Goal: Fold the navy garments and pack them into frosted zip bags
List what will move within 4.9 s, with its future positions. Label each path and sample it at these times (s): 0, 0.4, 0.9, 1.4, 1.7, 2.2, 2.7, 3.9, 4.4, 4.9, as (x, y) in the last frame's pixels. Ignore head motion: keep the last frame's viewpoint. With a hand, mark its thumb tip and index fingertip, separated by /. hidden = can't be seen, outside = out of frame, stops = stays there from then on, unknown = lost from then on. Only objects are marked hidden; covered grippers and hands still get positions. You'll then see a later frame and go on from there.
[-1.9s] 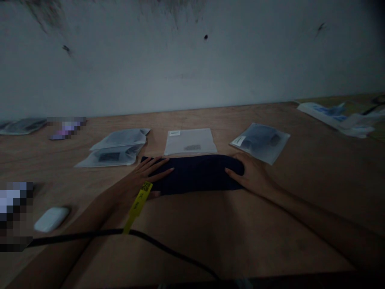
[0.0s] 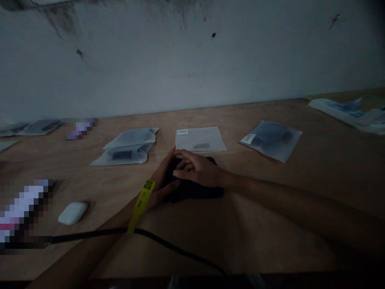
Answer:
navy garment: (196, 183) (194, 181) (208, 178) (208, 179) (209, 178) (211, 176) (210, 176) (201, 176) (201, 178) (196, 209)
left hand: (178, 180)/(174, 148) (180, 187)/(192, 178) (186, 192)/(200, 183) (187, 195)/(193, 194) (182, 193)/(196, 186) (183, 191)/(197, 181) (181, 195)/(194, 189) (183, 193)/(196, 176) (186, 195)/(198, 181) (183, 168)/(183, 151)
right hand: (174, 174)/(170, 157) (212, 191)/(199, 185) (222, 180)/(218, 178) (222, 182)/(217, 180) (222, 177)/(219, 164) (225, 168)/(235, 164) (227, 164)/(237, 167) (216, 219)/(210, 199) (222, 193)/(208, 186) (220, 223)/(210, 218)

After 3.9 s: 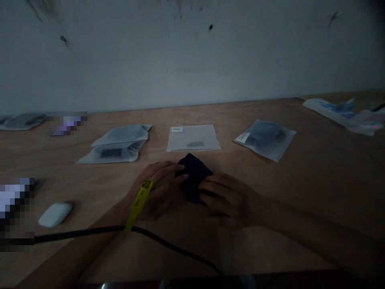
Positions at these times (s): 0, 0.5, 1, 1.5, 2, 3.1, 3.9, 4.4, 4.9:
navy garment: (194, 175) (194, 178) (187, 209) (190, 201) (194, 200) (194, 202) (194, 201) (197, 184) (199, 179)
frosted zip bag with white label: (192, 138) (192, 138) (192, 138) (197, 153) (192, 152) (198, 157) (199, 158) (204, 155) (203, 156)
left hand: (175, 193)/(187, 175) (177, 194)/(190, 180) (176, 167)/(176, 149) (177, 171)/(179, 169) (177, 176)/(182, 173) (183, 188)/(195, 180) (182, 189)/(195, 178) (182, 185)/(192, 173) (183, 182)/(190, 169)
right hand: (207, 220)/(202, 199) (214, 193)/(201, 186) (211, 224)/(200, 219) (205, 208)/(201, 205) (216, 212)/(202, 206) (214, 210)/(206, 204) (211, 199)/(203, 196) (216, 184)/(205, 178) (222, 178)/(206, 174)

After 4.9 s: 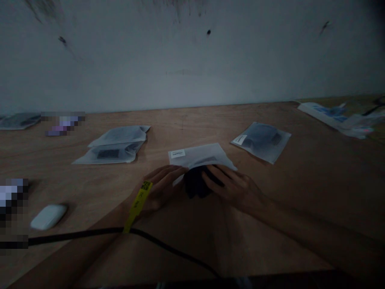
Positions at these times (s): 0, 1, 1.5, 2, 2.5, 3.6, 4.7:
navy garment: (196, 181) (198, 158) (200, 164) (203, 165) (200, 165) (199, 168) (249, 133)
frosted zip bag with white label: (200, 157) (200, 163) (202, 170) (206, 168) (202, 170) (200, 170) (251, 135)
left hand: (180, 183)/(187, 171) (172, 186)/(186, 177) (179, 187)/(194, 173) (182, 191)/(199, 181) (174, 191)/(195, 184) (179, 191)/(195, 184) unknown
right hand: (219, 179)/(204, 175) (211, 182)/(205, 168) (210, 206)/(201, 200) (182, 215)/(178, 207) (197, 203)/(194, 199) (218, 173)/(205, 166) (243, 148)/(250, 129)

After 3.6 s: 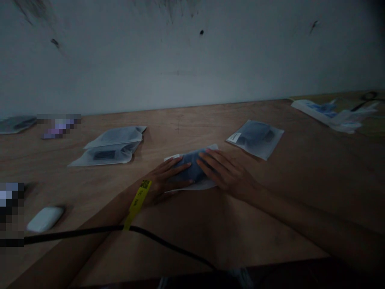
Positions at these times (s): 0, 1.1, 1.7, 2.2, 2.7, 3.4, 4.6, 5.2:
navy garment: (194, 166) (243, 132) (247, 130) stops
frosted zip bag with white label: (195, 169) (244, 133) (249, 132) stops
frosted zip bag: (116, 136) (116, 136) (116, 136) (116, 137) (129, 138) (137, 139) (189, 161) (188, 163)
navy garment: hidden (116, 136) (116, 136) (118, 135) (130, 136) (139, 138) (188, 159) (190, 160)
right hand: (213, 171)/(200, 164) (237, 146)/(244, 127) (215, 175)/(206, 159) (214, 175)/(205, 160) (214, 176)/(204, 160) (214, 176)/(205, 160) (220, 176)/(221, 178) (209, 181)/(207, 181)

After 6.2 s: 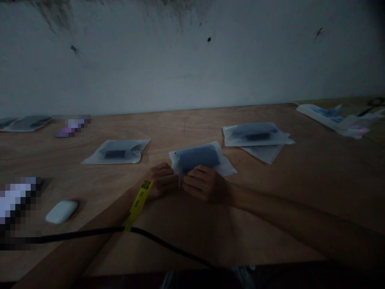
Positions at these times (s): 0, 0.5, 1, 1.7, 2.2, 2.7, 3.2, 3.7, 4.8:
frosted zip bag: (199, 159) (186, 161) (188, 161) (189, 160) (195, 158) (201, 162) (202, 160) (195, 159) (186, 144)
navy garment: (199, 157) (185, 159) (186, 159) (186, 158) (192, 157) (198, 161) (202, 176) (201, 193) (206, 183)
left hand: (180, 185)/(174, 187) (168, 183)/(157, 189) (173, 187)/(164, 185) (174, 179)/(178, 177) (178, 174)/(178, 175) (187, 187)/(195, 164) (187, 194)/(195, 168) (177, 185)/(185, 163) (176, 180)/(176, 179)
right hand: (185, 186)/(185, 187) (218, 176)/(213, 176) (220, 175)/(217, 172) (217, 193)/(208, 190) (213, 193)/(200, 186) (202, 193)/(199, 172) (212, 189)/(208, 190) (220, 221)/(210, 212) (220, 200)/(210, 183)

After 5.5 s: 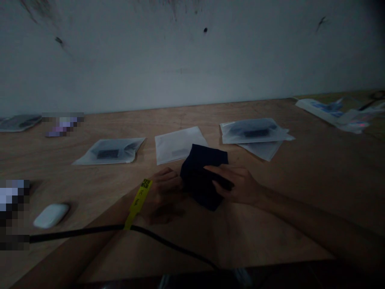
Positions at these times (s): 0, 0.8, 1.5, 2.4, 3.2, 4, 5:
navy garment: (205, 175) (190, 176) (194, 175) (197, 216) (198, 208) (196, 203) (196, 186)
left hand: (182, 206)/(192, 199) (157, 180)/(150, 181) (154, 166)/(151, 160) (139, 181)/(150, 179) (170, 226)/(187, 183) (165, 225)/(182, 179) (168, 206)/(176, 195)
right hand: (215, 181)/(204, 167) (226, 157)/(229, 152) (227, 151)/(231, 145) (247, 178)/(225, 181) (219, 208)/(204, 170) (218, 207)/(203, 170) (235, 210)/(219, 204)

